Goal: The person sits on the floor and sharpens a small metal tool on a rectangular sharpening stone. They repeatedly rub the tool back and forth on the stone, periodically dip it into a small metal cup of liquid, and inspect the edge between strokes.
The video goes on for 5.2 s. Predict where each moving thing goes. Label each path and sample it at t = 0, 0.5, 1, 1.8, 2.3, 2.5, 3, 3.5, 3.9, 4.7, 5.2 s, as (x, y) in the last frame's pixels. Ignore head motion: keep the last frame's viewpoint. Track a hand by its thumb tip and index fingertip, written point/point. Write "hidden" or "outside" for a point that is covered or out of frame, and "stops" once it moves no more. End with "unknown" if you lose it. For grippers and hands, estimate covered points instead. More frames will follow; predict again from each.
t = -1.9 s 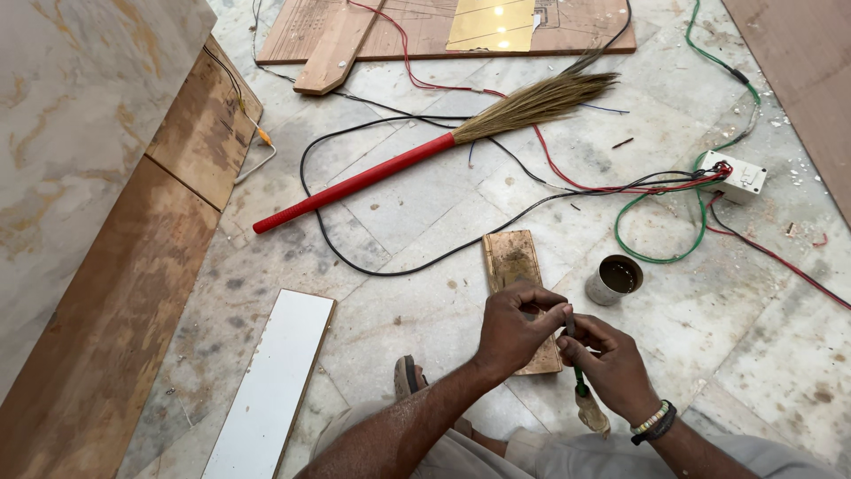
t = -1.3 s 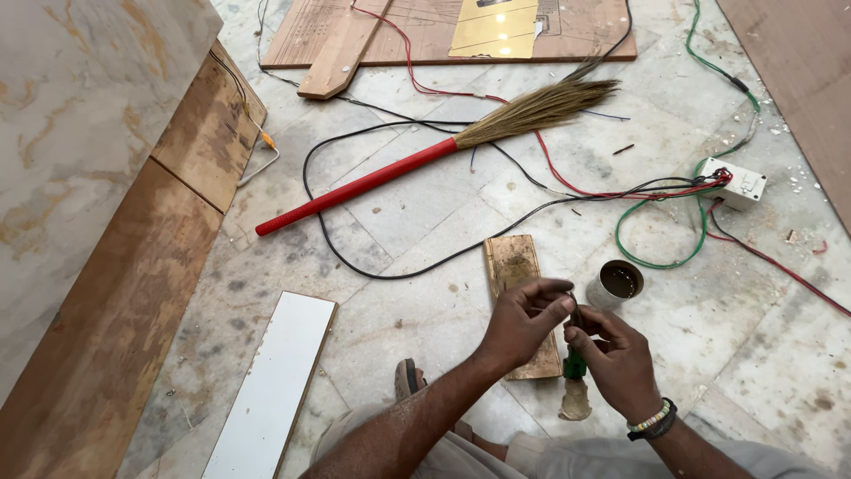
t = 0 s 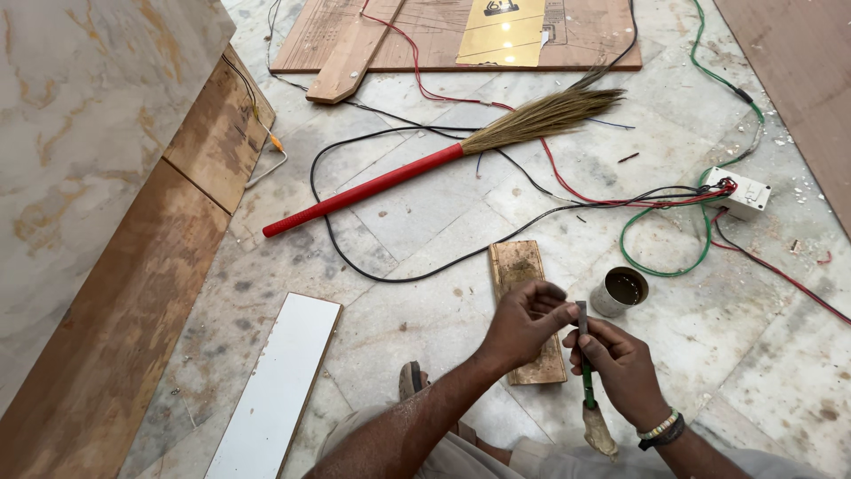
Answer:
left hand: (575, 311)/(564, 302) (572, 314)/(576, 305) (576, 316)/(579, 304) (582, 326)/(578, 306) (574, 315)/(574, 304) (577, 316)/(572, 295) (573, 313)/(569, 304) (575, 316)/(573, 310) (564, 301)/(569, 312) (582, 328)/(572, 305) (545, 290)/(552, 302)
right hand: (584, 339)/(573, 319) (581, 342)/(569, 324) (580, 341)/(569, 322) (581, 342)/(570, 324) (580, 343)/(569, 325) (582, 342)/(571, 323) (580, 342)/(569, 325) (580, 342)/(569, 323) (580, 343)/(568, 325) (574, 351)/(571, 329) (569, 355)/(571, 337)

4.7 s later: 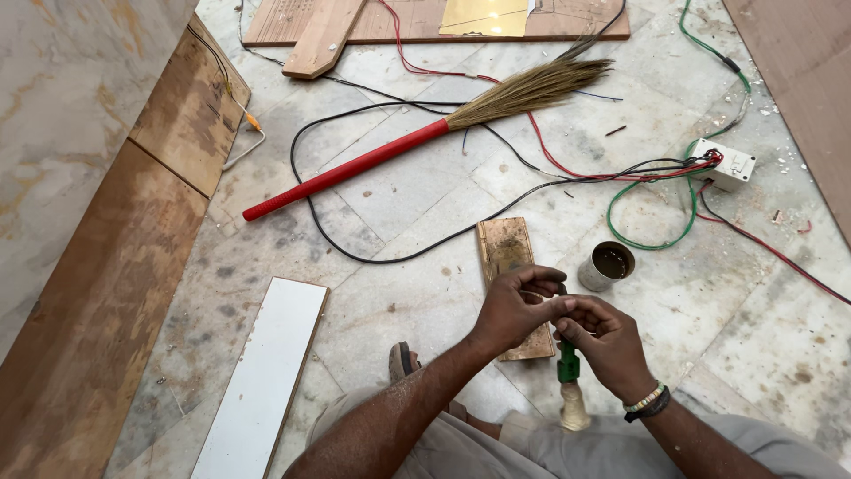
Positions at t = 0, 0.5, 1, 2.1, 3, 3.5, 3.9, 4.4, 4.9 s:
small metal chisel with green, tape-wrapped handle: (568, 357) (573, 360) (590, 353) (580, 364) (590, 341) (582, 342) stops
left hand: (571, 301)/(561, 278) (534, 264)/(541, 275) (569, 309)/(575, 295) (569, 318)/(566, 316) (536, 284)/(558, 310) (539, 287)/(560, 314) (544, 292)/(560, 322) (546, 297)/(560, 324) (549, 301)/(560, 333)
right hand: (563, 323)/(560, 302) (558, 328)/(560, 310) (562, 326)/(569, 319) (586, 325)/(559, 357) (583, 320)/(565, 338) (574, 327)/(564, 345) stops

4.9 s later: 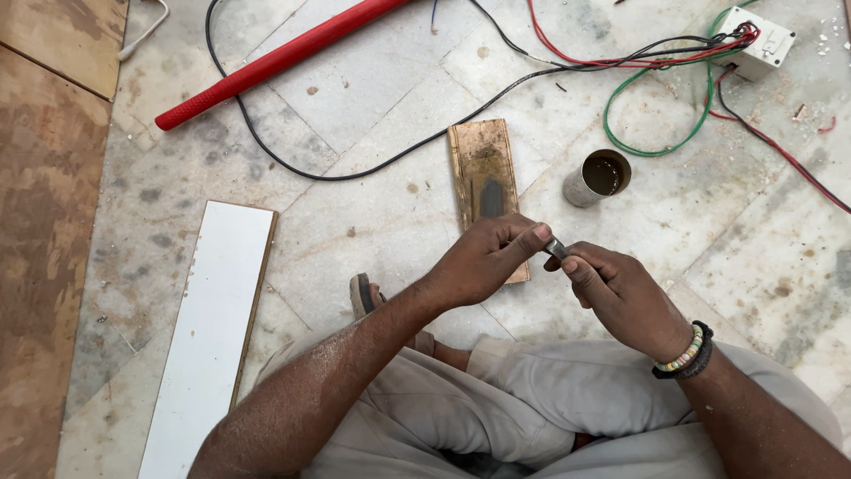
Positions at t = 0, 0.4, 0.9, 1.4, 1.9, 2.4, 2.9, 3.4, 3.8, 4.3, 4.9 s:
small metal chisel with green, tape-wrapped handle: (573, 271) (572, 273) (572, 272) (571, 272) (571, 270) (567, 257) (564, 245) (567, 249) (565, 245) (563, 241) (563, 235)
left hand: (543, 229)/(550, 259) (543, 229)/(549, 255) (542, 225)/(552, 250) (543, 227)/(551, 261) (539, 221)/(547, 256) (542, 217)/(546, 244) (542, 214)/(544, 235) (549, 224)/(552, 234) (546, 213)/(547, 229) (546, 210)/(546, 227) (543, 205)/(546, 219)
right hand: (564, 260)/(553, 274) (564, 260)/(553, 275) (563, 261)/(553, 275) (562, 259)/(554, 276) (563, 259)/(554, 275) (562, 247)/(553, 263) (561, 237)/(550, 254) (561, 242)/(551, 258) (559, 238)/(550, 255) (558, 232)/(547, 248) (560, 227)/(549, 242)

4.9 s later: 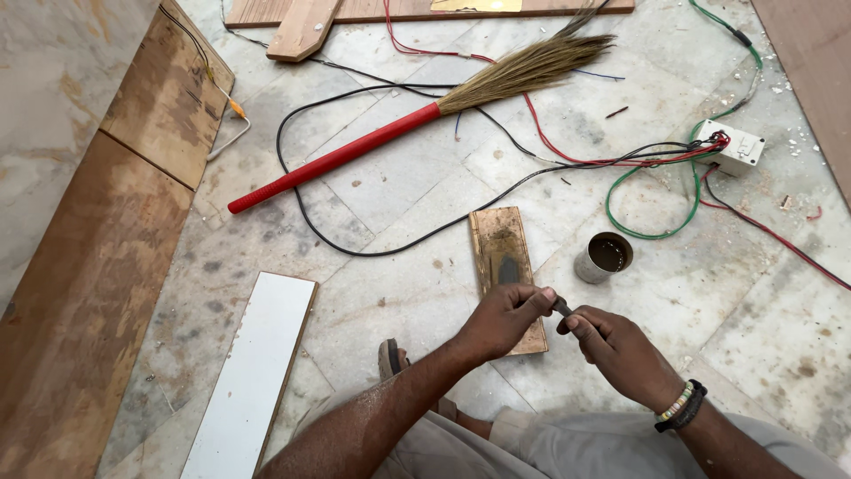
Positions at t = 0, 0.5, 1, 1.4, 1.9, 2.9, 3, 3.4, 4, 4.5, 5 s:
small metal chisel with green, tape-wrapped handle: (576, 327) (577, 327) (575, 326) (584, 318) (572, 329) (589, 341) (588, 343) (569, 347) (574, 332) (602, 322) (599, 322)
left hand: (554, 296)/(559, 313) (558, 303)/(558, 311) (555, 301)/(553, 308) (542, 287)/(536, 283) (560, 307)/(548, 312) (556, 301)/(553, 298) (559, 306)/(555, 302) (574, 311)/(562, 313) (559, 291)/(560, 295) (549, 196)/(598, 191) (524, 226)/(591, 196)
right hand: (571, 319)/(565, 336) (569, 319)/(563, 337) (568, 318)/(562, 337) (576, 308)/(567, 326) (563, 320)/(554, 333) (567, 310)/(559, 331) (565, 313)/(555, 328) (583, 319)/(560, 342) (575, 310)/(555, 325) (588, 312)/(581, 307) (582, 318)/(575, 314)

